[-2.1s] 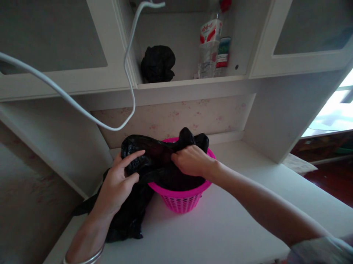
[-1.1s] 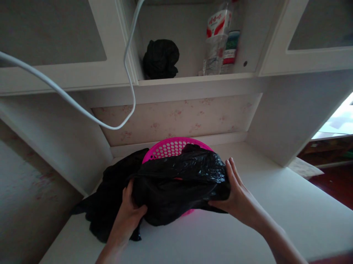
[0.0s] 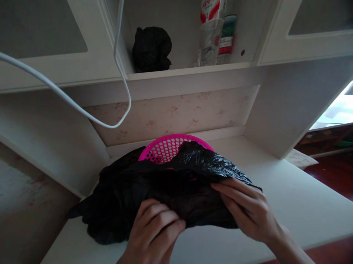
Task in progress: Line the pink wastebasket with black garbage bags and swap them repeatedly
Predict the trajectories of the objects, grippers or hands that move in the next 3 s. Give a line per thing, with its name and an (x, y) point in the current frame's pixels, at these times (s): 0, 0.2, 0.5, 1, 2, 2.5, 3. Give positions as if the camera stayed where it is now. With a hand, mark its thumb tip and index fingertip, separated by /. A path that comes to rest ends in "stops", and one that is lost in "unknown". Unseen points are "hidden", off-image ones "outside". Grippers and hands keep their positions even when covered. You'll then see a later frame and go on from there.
pink perforated wastebasket: (174, 163) (174, 163) (174, 163) (174, 163) (175, 175) (176, 173) (177, 172)
black garbage bag with trash: (188, 192) (184, 188) (190, 180) (183, 184) (180, 173) (180, 175) (180, 178)
left hand: (173, 223)/(188, 223) (188, 251)/(190, 237) (168, 209)/(177, 202) (170, 165)/(177, 150) unknown
right hand: (228, 195)/(212, 188) (218, 175)/(218, 159) (209, 165)/(221, 141) (194, 160)/(186, 161) (188, 131)/(182, 146) unknown

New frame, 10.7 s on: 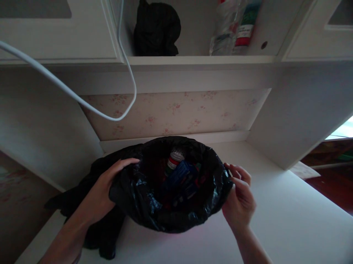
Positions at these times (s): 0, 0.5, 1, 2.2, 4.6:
black garbage bag with trash: (175, 185) (179, 190) (179, 178) (185, 192) (199, 239)
left hand: (132, 180)/(138, 163) (132, 187)/(141, 181) unknown
right hand: (225, 182)/(224, 182) (228, 158)/(223, 169) (230, 152)/(222, 152) (188, 192)/(191, 196) (218, 175)/(209, 172)

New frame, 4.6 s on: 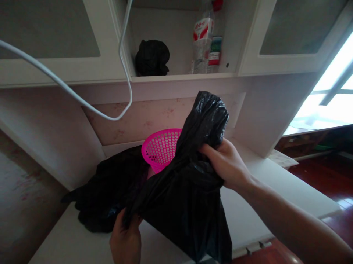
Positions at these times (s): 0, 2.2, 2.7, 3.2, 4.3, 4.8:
black garbage bag with trash: (190, 194) (165, 190) (177, 184) (177, 198) (183, 206) (181, 197)
right hand: (195, 145)/(191, 146) (236, 176)/(231, 171) (264, 156)/(252, 139) (234, 160)/(230, 160) (195, 189)/(192, 188) (190, 173)/(186, 183)

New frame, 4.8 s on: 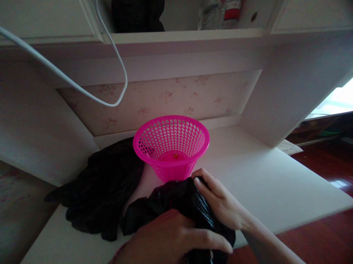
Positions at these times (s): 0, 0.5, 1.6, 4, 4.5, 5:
black garbage bag with trash: (182, 209) (187, 215) (186, 215) (272, 154) (267, 158) (258, 166)
empty black garbage bag: (100, 189) (100, 189) (100, 189) (100, 189) (100, 189) (93, 214)
left hand: outside/(231, 251) (179, 204)/(188, 191) (175, 197)/(181, 191) (158, 212)/(160, 206) (135, 190)/(130, 181) (131, 206)/(133, 201)
right hand: (194, 178)/(189, 188) (193, 227)/(189, 230) (193, 235)/(188, 202) (283, 139)/(288, 134) unknown

